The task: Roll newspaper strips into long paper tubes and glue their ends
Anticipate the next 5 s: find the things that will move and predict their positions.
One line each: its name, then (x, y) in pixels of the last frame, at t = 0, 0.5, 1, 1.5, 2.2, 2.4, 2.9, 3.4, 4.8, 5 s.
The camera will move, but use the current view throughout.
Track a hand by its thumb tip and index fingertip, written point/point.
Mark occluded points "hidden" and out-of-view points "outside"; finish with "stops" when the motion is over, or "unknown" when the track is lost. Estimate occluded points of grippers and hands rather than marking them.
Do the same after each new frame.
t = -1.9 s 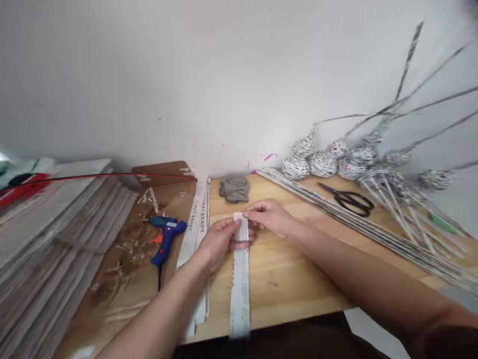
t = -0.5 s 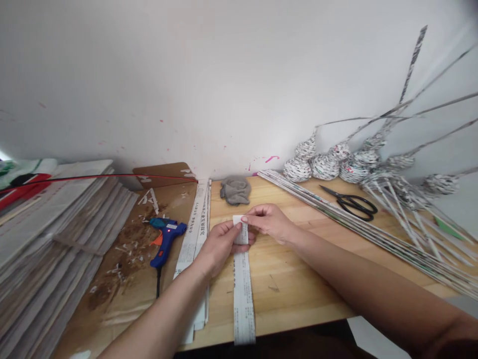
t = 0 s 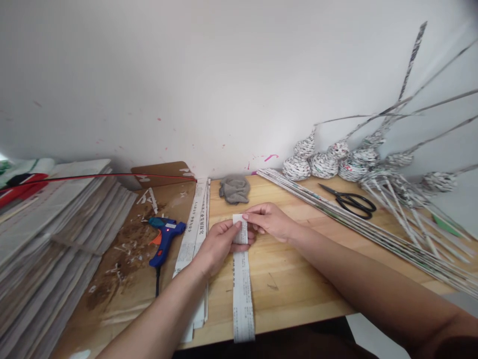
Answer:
newspaper strip: (242, 272) (241, 272) (240, 271) (240, 272) (239, 271) (239, 270) (238, 272) (235, 272) stops
right hand: (241, 215)/(239, 220) (241, 216)/(241, 221) (243, 213)/(241, 220) (243, 217)/(242, 225) (243, 213)/(248, 219) (245, 214)/(242, 222) (242, 220)/(238, 222) (240, 216)/(250, 222) (240, 221)/(242, 224) (240, 220)/(243, 223)

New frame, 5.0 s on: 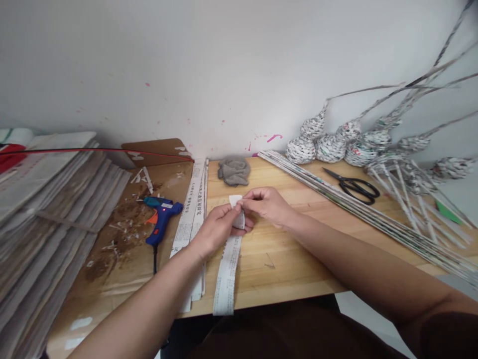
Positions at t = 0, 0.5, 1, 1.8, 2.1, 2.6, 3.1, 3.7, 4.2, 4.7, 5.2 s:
left hand: (244, 204)/(250, 213) (246, 206)/(252, 215) (240, 200)/(246, 215) (244, 206)/(251, 211) (245, 205)/(251, 210) (237, 200)/(244, 203) (240, 200)/(245, 206) (244, 204)/(249, 211) stops
right hand: (239, 201)/(242, 205) (240, 200)/(242, 206) (242, 200)/(240, 211) (241, 196)/(240, 205) (238, 197)/(243, 204) (228, 175)/(229, 173) (242, 196)/(242, 202) (242, 198)/(242, 208) (241, 197)/(241, 203) stops

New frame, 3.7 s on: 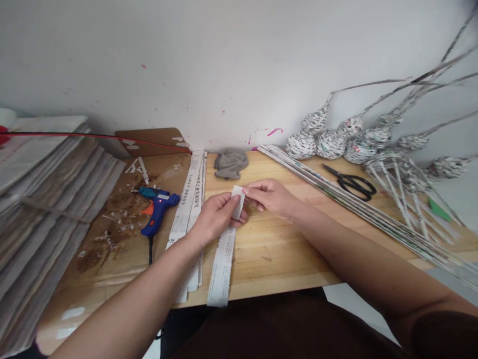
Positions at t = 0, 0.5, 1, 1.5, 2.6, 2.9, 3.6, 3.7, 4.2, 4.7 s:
right hand: (241, 190)/(241, 200) (241, 189)/(239, 195) (241, 191)/(237, 191) (243, 189)/(238, 194) (241, 195)/(238, 196) (241, 193)/(238, 195) (240, 191)/(239, 194) (240, 191)/(240, 194) (239, 192)/(238, 195) (239, 192)/(235, 195)

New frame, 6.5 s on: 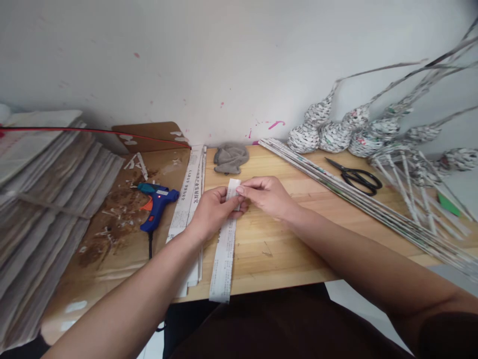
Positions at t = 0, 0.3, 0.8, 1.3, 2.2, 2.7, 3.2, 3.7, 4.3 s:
left hand: (246, 197)/(246, 197) (247, 197)/(246, 200) (247, 199)/(249, 200) (249, 197)/(245, 192) (247, 195)/(249, 200) (246, 194)/(245, 193) (249, 199)/(248, 203) (248, 197)/(248, 200) (251, 206)/(250, 205)
right hand: (237, 190)/(235, 194) (238, 189)/(235, 189) (235, 192)/(238, 193) (234, 189)/(243, 193) (235, 188)/(237, 191) (235, 186)/(245, 192) (247, 170)/(249, 178) (243, 192)/(237, 198) (238, 190)/(241, 195)

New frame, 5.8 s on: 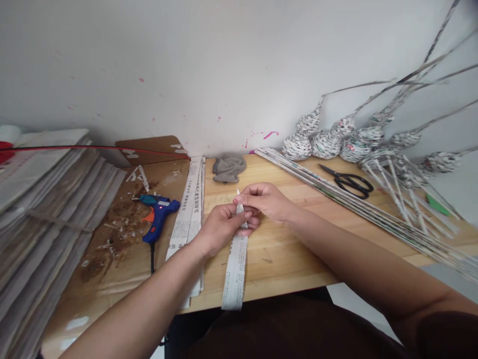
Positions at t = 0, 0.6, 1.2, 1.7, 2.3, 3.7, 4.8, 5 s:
newspaper strip: (238, 248) (240, 248) (242, 247) (243, 247) (240, 247) (243, 248) (248, 240) (247, 240)
left hand: (255, 213)/(258, 215) (256, 215)/(259, 216) (257, 217)/(262, 219) (260, 220)/(263, 221) (260, 221)/(264, 224) (253, 208)/(260, 211) (269, 209)/(264, 215) (266, 211)/(263, 216)
right hand: (236, 199)/(243, 203) (237, 200)/(241, 203) (237, 198)/(244, 202) (238, 197)/(244, 202) (243, 189)/(243, 196) (243, 192)/(241, 199) (250, 190)/(246, 195) (246, 192)/(249, 196)

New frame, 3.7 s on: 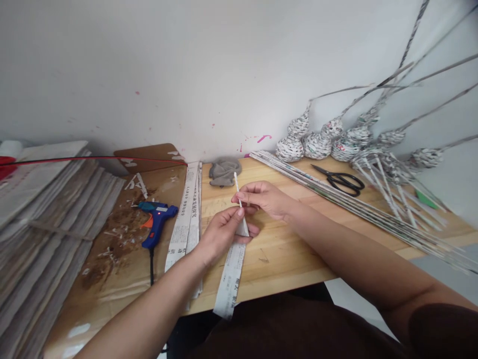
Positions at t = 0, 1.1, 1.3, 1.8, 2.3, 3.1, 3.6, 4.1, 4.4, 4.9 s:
newspaper strip: (238, 248) (243, 240) (242, 241) (243, 243) (242, 244) (240, 243) (241, 243) (238, 241) (240, 242) (251, 221)
left hand: (247, 209)/(254, 212) (262, 210)/(258, 216) (259, 212)/(257, 217) (260, 216)/(258, 223) (259, 216)/(258, 223) (258, 216)/(257, 222) (258, 216)/(256, 222) (255, 212)/(253, 215) (261, 225)/(257, 221) (257, 229)/(249, 239)
right hand: (236, 195)/(235, 202) (243, 193)/(240, 197) (239, 194)/(243, 198) (239, 195)/(242, 201) (241, 195)/(245, 199) (240, 193)/(243, 199) (241, 194)/(248, 199) (240, 200)/(241, 206) (240, 197)/(243, 204) (250, 188)/(248, 194)

